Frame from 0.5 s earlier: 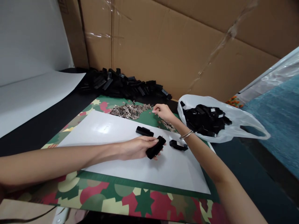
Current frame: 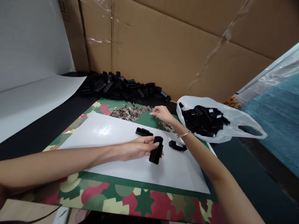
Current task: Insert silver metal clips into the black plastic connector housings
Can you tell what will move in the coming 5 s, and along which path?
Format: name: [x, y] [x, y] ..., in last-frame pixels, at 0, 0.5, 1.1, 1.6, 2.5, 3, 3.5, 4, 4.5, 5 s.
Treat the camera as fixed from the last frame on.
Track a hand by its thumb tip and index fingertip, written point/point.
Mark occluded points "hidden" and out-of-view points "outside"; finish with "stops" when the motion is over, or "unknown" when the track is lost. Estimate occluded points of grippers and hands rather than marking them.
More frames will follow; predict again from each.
black plastic connector housing: [156, 150] [160, 148] [160, 148] [155, 143] [155, 147] [153, 140] [154, 140] [156, 144] stops
small silver metal clip: [151, 114] [177, 136] [175, 136] [172, 140] [167, 143] [160, 144] [164, 141] [173, 139] [175, 138] [168, 142]
left hand: [159, 143]/[160, 148] [163, 145]/[159, 144] [165, 153]/[161, 142] [160, 149]/[158, 142] [159, 152]/[156, 148] [158, 144]/[154, 140] [159, 144]/[156, 140] [161, 149]/[160, 143] [161, 150]/[159, 143] [160, 150]/[157, 144]
right hand: [150, 114]/[154, 115] [176, 133]/[176, 138] [178, 136]/[176, 133] [175, 141]/[171, 136] [169, 146]/[166, 141] [166, 145]/[162, 141] [165, 141]/[164, 143] [174, 141]/[174, 139] [177, 139]/[172, 131] [171, 144]/[164, 138]

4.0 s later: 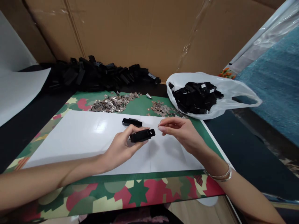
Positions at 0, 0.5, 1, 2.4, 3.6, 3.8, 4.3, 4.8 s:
black plastic connector housing: [142, 135] [142, 135] [143, 136] [143, 146] [142, 143] [144, 139] [146, 143] [141, 145]
small silver metal clip: [159, 126] [161, 125] [153, 131] hidden [151, 143] hidden hidden hidden
left hand: [147, 140]/[146, 133] [147, 141]/[145, 134] [146, 141]/[143, 135] [155, 142]/[149, 154] [154, 140]/[147, 138] [148, 145]/[147, 139] [142, 147]/[151, 145] [140, 150]/[150, 147]
right hand: [161, 129]/[160, 126] [163, 126]/[158, 118] [158, 132]/[150, 127] [150, 149]/[154, 119] [150, 147]/[146, 128] [154, 145]/[149, 136] [156, 146]/[150, 143] [150, 146]/[151, 146]

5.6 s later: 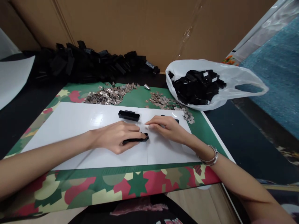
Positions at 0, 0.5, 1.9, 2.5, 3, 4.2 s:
black plastic connector housing: [136, 138] [137, 137] [139, 139] [222, 79] hidden hidden
black plastic connector housing: [128, 115] [128, 115] [128, 115] [127, 116] [136, 123] [136, 135]
left hand: [136, 142]/[146, 139] [136, 140]/[146, 139] [142, 141]/[148, 140] [127, 120]/[130, 108] [131, 125]/[135, 122] [139, 140]/[138, 131]
right hand: [149, 126]/[146, 128] [152, 122]/[152, 129] [145, 151]/[154, 142] [212, 82]/[223, 84] [180, 99]/[177, 97] [143, 105]/[145, 104]

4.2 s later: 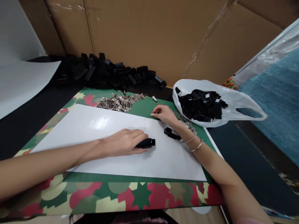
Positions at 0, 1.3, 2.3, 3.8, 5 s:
small silver metal clip: [152, 115] [157, 139] [154, 144] [155, 141] hidden
left hand: [148, 149]/[146, 139] [148, 145]/[146, 137] [146, 150]/[147, 145] [151, 137]/[151, 139] [156, 154]/[149, 154]
right hand: [151, 115]/[153, 114] [157, 140]/[158, 135] [153, 145]/[157, 135] [154, 145]/[153, 138] [152, 164]/[155, 160]

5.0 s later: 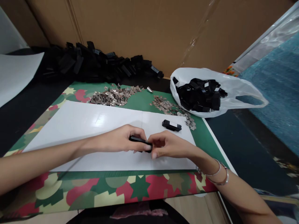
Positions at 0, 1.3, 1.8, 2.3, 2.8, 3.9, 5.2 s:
black plastic connector housing: [141, 143] [148, 132] [150, 137] [150, 137] [149, 137] [146, 133] [151, 135]
left hand: [152, 149]/[145, 149] [161, 133]/[148, 137] [163, 139]/[150, 141] [160, 139]/[148, 139] [159, 137]/[145, 139] [157, 135]/[148, 137] [158, 131]/[147, 147]
right hand: [148, 159]/[152, 154] [164, 113]/[163, 114] [163, 116]/[163, 121] [163, 117]/[163, 122] [163, 118]/[163, 122] [148, 152]/[151, 130] [152, 148]/[159, 130]

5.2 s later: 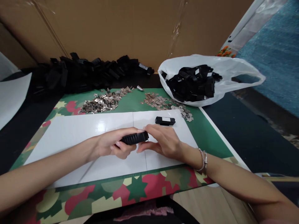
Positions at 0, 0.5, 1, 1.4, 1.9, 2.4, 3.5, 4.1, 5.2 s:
black plastic connector housing: [135, 138] [133, 134] [133, 135] [133, 136] [134, 149] [133, 150] [133, 154] [108, 124] [101, 145]
left hand: [143, 131]/[134, 150] [139, 129]/[136, 144] [138, 132]/[135, 144] [141, 130]/[134, 144] [143, 143]/[136, 159] [142, 147]/[133, 160] [146, 151]/[138, 160] [109, 113]/[111, 125] [103, 132]/[114, 140]
right hand: [139, 150]/[142, 131] [145, 140]/[142, 138] [151, 139]/[153, 150] [145, 145]/[146, 139] [141, 161]/[143, 145] [140, 164]/[143, 147] [137, 171]/[145, 165] [115, 135]/[114, 130] [117, 137]/[113, 122]

